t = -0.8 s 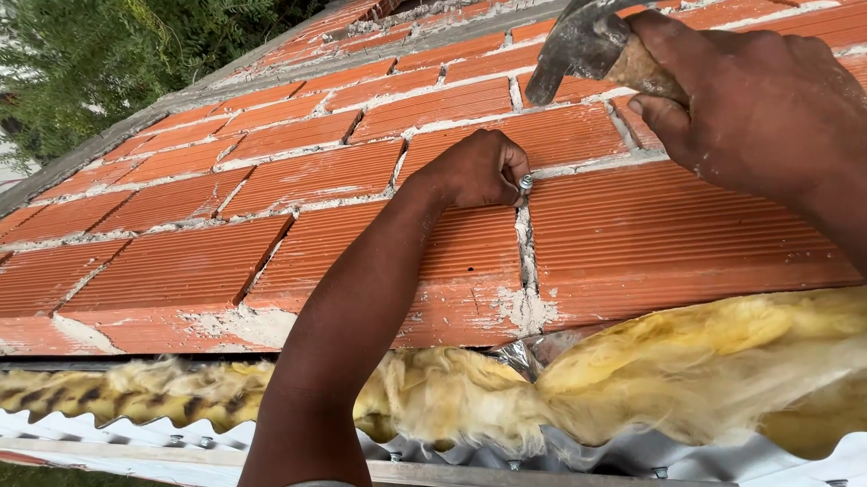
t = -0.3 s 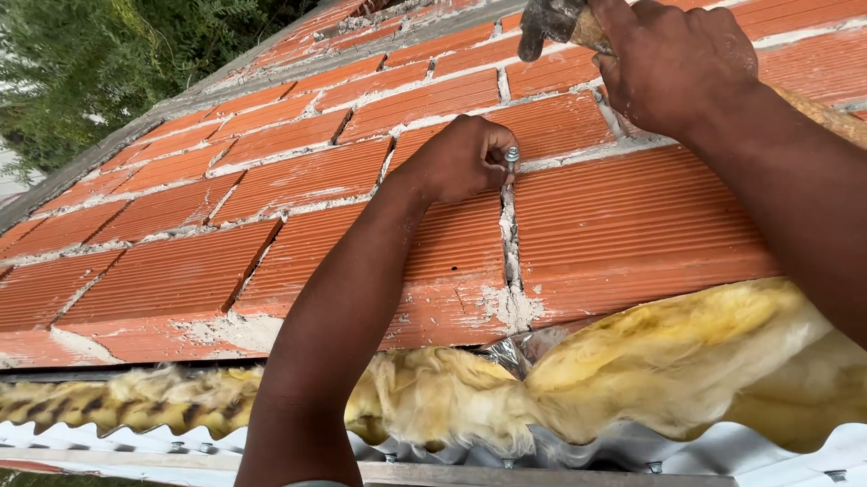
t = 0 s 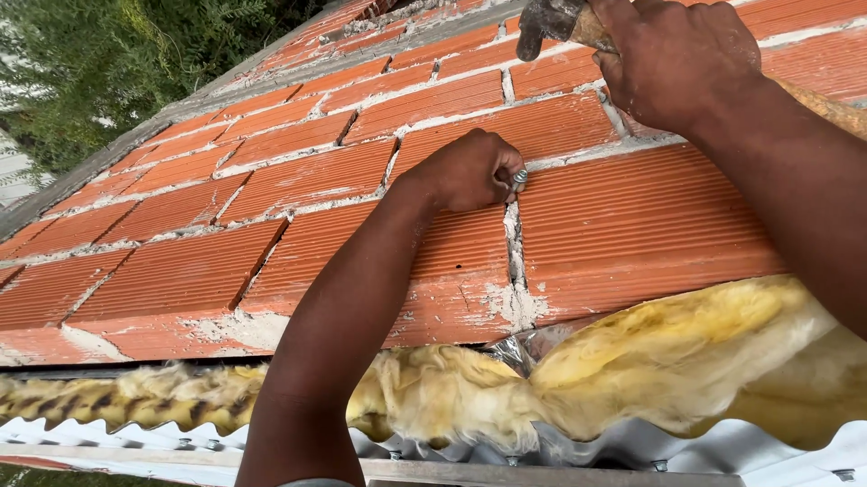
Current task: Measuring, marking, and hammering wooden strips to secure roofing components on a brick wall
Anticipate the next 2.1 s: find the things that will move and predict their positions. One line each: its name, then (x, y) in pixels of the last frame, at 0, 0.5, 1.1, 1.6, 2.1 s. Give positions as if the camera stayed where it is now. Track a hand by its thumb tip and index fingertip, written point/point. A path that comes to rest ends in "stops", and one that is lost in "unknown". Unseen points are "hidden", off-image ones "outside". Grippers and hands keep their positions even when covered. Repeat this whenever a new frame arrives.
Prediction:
claw hammer with wooden handle: (576, 20) (573, 44) (599, 38) (604, 43) (556, 45)
metal screw: (518, 181) (464, 171) (449, 175) stops
left hand: (512, 186)/(508, 186) (466, 183)/(468, 186) (452, 192)/(454, 190) stops
right hand: (604, 68)/(604, 5) (603, 81)/(600, 23) (624, 71)/(621, 22) (627, 77)/(624, 24) (582, 88)/(576, 31)

